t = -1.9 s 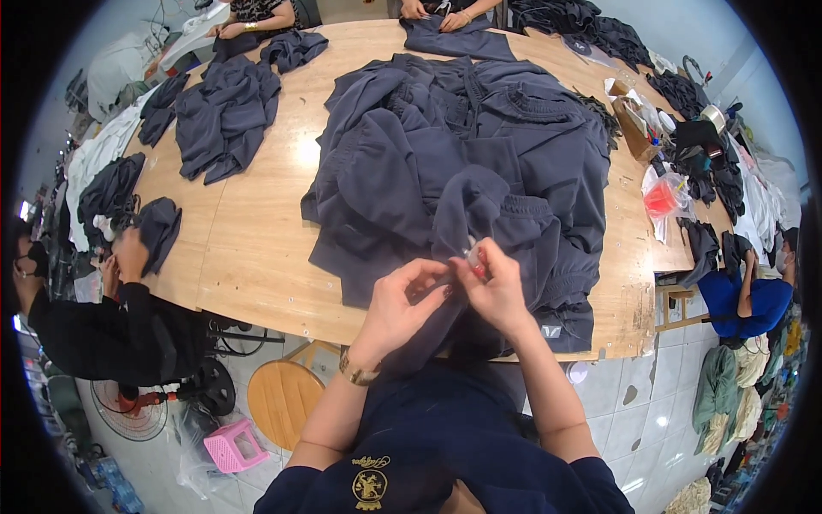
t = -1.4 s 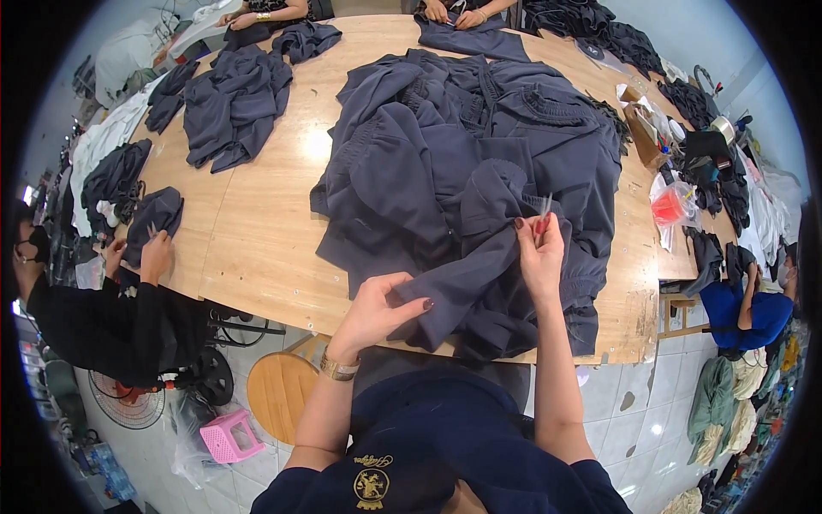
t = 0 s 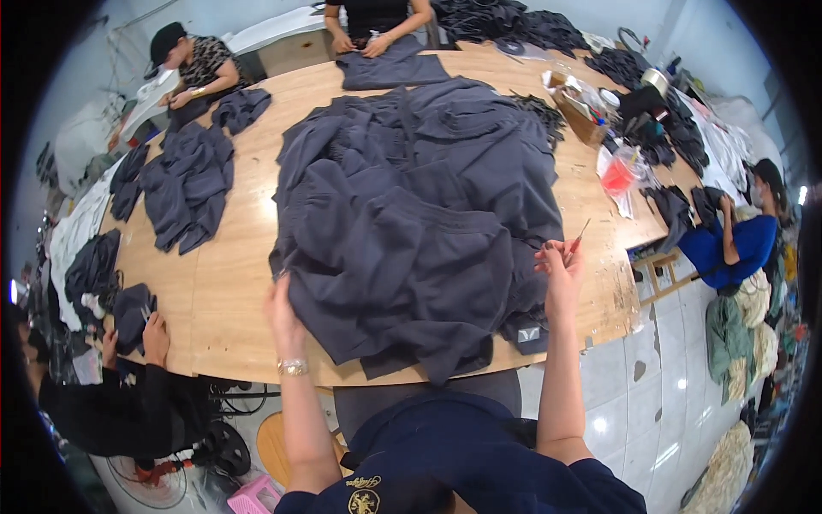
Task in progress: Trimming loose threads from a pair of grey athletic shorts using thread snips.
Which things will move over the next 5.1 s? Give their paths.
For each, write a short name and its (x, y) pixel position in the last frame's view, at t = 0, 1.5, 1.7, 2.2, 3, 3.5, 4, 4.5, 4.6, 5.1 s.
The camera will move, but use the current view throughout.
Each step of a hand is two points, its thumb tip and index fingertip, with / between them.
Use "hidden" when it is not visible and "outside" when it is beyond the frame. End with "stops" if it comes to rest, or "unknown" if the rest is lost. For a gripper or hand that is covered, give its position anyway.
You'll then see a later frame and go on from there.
red-handled thread snips: (575, 243) (537, 220) (533, 235) (583, 260) (542, 274) (488, 294) (596, 294) (622, 277) (557, 232) (524, 246)
grey athletic shorts: (398, 283) (416, 285) (433, 280) (361, 268) (189, 196) stops
grey athletic shorts: (321, 193) (321, 193) (321, 193) (344, 227) (369, 262) (394, 288) (458, 323) (420, 328) (404, 301) (413, 303)
left hand: (284, 274)/(288, 271) (325, 321)/(312, 310) (405, 286)/(373, 241) (259, 207)/(260, 201) (333, 221)/(310, 208) (429, 316)/(412, 280) (450, 387)/(444, 333) (335, 328)/(307, 318) (325, 262)/(303, 254) (343, 272)/(328, 265)
right hand: (544, 246)/(552, 246) (509, 225)/(516, 229) (512, 236)/(524, 244) (558, 259)/(565, 262) (517, 274)/(525, 275) (436, 313)/(471, 300) (548, 312)/(575, 292) (575, 256)/(590, 273) (520, 223)/(540, 240) (497, 245)/(511, 256)

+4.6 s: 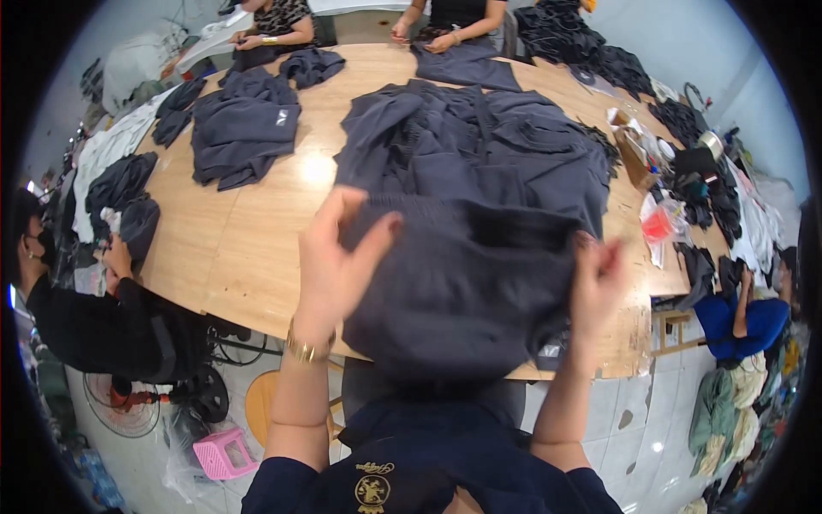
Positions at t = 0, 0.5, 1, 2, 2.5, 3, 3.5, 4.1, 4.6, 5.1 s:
red-handled thread snips: (609, 257) (568, 264) (476, 275) (505, 297) (467, 301) (469, 302) (474, 299) (497, 292) (463, 310) (475, 304)
left hand: (393, 229)/(371, 216) (386, 247)/(370, 237) (429, 273)/(437, 270) (435, 279)/(429, 274) (427, 279)/(422, 268) (432, 281)/(423, 277) (434, 284)/(423, 282) (438, 287)/(427, 282) (453, 306)/(439, 293) (451, 300)/(436, 292)
right hand: (579, 240)/(592, 261) (544, 258)/(554, 271) (455, 282)/(469, 276) (466, 321)/(493, 315) (456, 309)/(481, 312) (459, 311)/(483, 314) (465, 308)/(484, 310) (480, 295)/(483, 293) (475, 309)/(479, 292) (472, 304)/(477, 288)

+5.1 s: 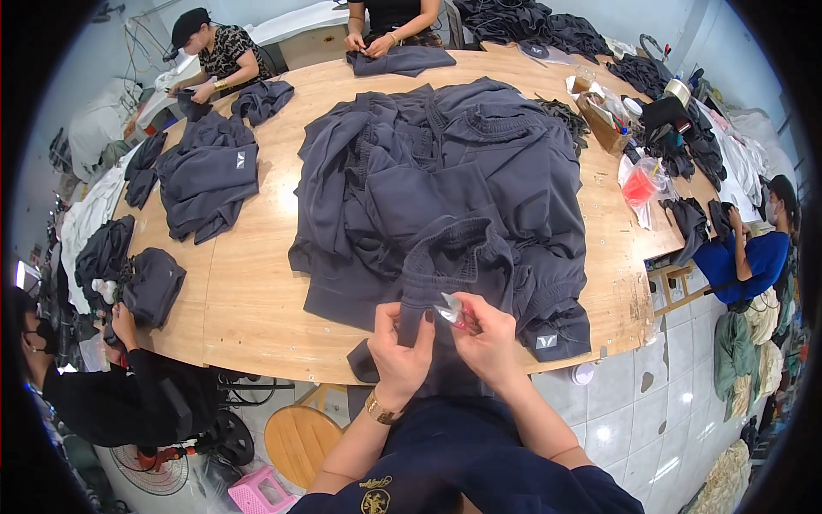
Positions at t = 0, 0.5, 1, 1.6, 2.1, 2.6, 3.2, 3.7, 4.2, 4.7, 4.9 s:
red-handled thread snips: (455, 315) (484, 295) (459, 308) (473, 293) (445, 315) (462, 292) (435, 315) (453, 305) (454, 301) (435, 375) (452, 363)
left hand: (429, 316)/(412, 310) (424, 310)/(409, 303) (408, 301)/(396, 293) (414, 309)/(391, 271) (409, 300)/(396, 278) (402, 292)/(407, 281) (420, 301)/(414, 298) (407, 287)/(411, 301) (417, 293)/(420, 306) (409, 288)/(413, 303) (407, 285)/(414, 301)
right hand: (451, 315)/(453, 298) (458, 307)/(459, 305) (446, 318)/(465, 314) (449, 307)/(463, 295) (443, 312)/(445, 299) (449, 298)/(442, 286) (446, 310)/(439, 299) (438, 320)/(458, 310) (439, 300)/(445, 282) (435, 371)/(424, 364) (432, 366)/(436, 357)

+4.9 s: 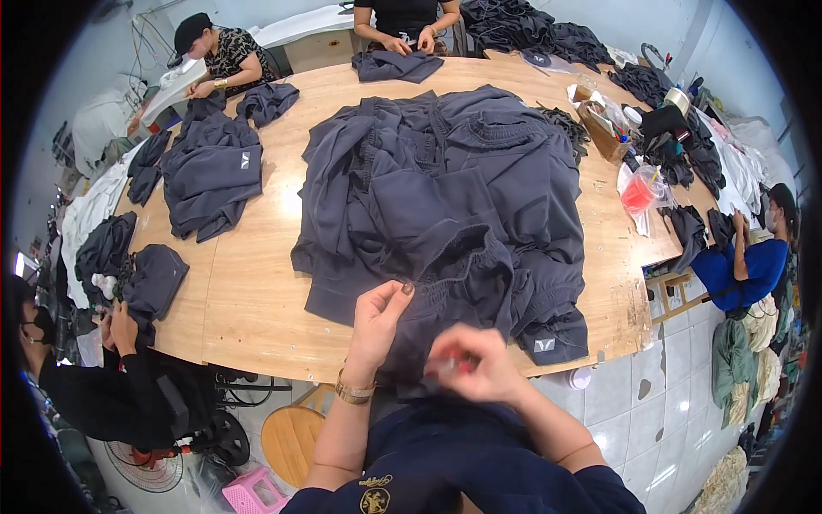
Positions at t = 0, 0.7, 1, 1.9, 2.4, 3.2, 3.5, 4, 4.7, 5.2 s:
red-handled thread snips: (452, 364) (470, 313) (463, 314) (448, 306) (456, 292) (450, 302) (452, 300) (465, 313) (446, 310) (454, 303)
right hand: (432, 366)/(436, 357) (447, 315)/(453, 317) (447, 329)/(460, 320) (436, 321)/(465, 311) (437, 299)/(443, 280) (439, 317)/(460, 297) (438, 316)/(459, 296) (449, 330)/(467, 312) (439, 324)/(459, 309) (447, 317)/(466, 305)

